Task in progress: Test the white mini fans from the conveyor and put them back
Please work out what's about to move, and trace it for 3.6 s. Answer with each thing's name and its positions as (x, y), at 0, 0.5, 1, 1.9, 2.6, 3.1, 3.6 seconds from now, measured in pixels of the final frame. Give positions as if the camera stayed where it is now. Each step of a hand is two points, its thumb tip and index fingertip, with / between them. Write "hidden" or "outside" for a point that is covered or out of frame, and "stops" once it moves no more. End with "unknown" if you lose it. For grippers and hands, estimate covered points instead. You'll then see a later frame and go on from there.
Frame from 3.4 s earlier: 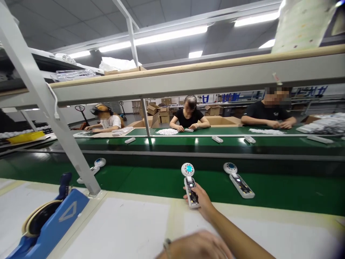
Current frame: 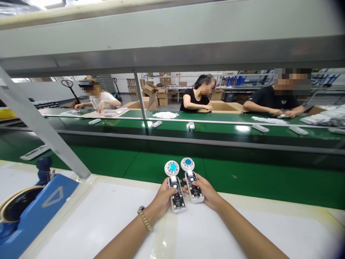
white mini fan with blue center: (175, 188) (175, 187) (176, 188) (176, 188) (176, 188) (176, 188) (172, 200)
white mini fan with blue center: (192, 181) (192, 181) (192, 181) (192, 182) (192, 182) (192, 181) (201, 194)
left hand: (180, 191)/(177, 180) (180, 192)/(177, 180) (180, 193)/(177, 180) (181, 195)/(178, 179) (181, 195)/(178, 179) (182, 195)/(178, 179) (168, 175)/(180, 188)
right hand: (191, 183)/(188, 175) (192, 184)/(188, 175) (192, 185)/(188, 175) (192, 187)/(188, 175) (192, 188)/(188, 174) (193, 188)/(188, 175) (203, 171)/(192, 185)

